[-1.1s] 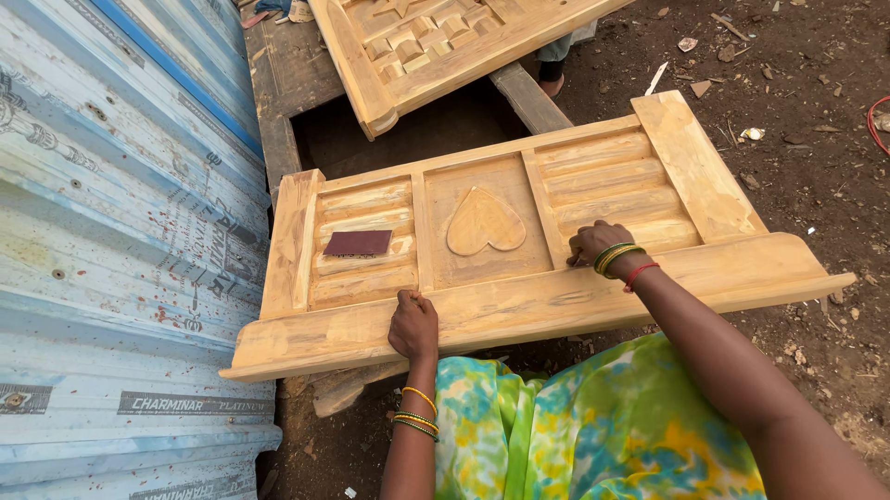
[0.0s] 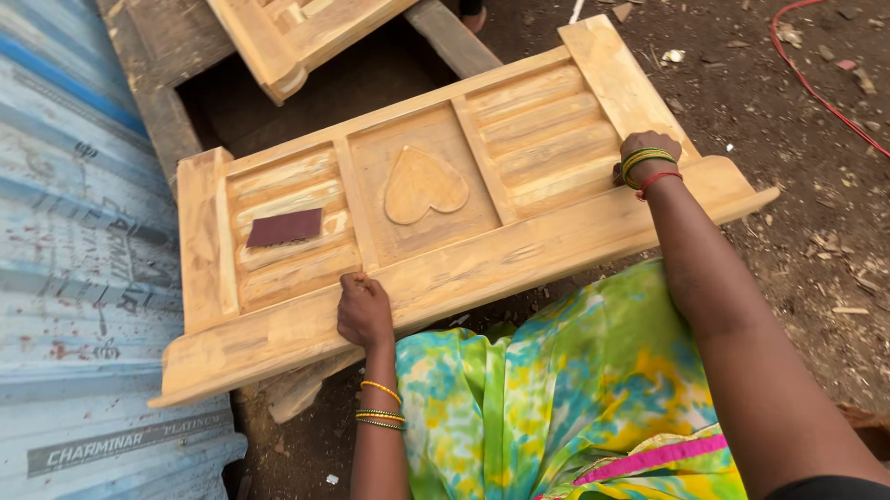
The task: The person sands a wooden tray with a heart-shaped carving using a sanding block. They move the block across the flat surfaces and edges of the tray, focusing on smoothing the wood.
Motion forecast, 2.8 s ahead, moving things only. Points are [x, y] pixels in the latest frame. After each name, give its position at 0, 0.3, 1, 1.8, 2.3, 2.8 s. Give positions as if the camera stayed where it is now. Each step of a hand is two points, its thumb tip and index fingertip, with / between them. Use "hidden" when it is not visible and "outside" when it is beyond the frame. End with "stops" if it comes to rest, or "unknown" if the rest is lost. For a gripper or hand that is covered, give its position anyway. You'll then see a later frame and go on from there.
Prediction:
small folded sandpaper piece: [619, 172] [536, 192] [543, 193] [577, 161] [601, 155] [593, 155]
right hand: [613, 171]/[625, 171] [547, 195]/[550, 198] [553, 194]/[555, 195] [565, 159]/[580, 156] [584, 138]/[587, 147] [592, 158]/[593, 151]

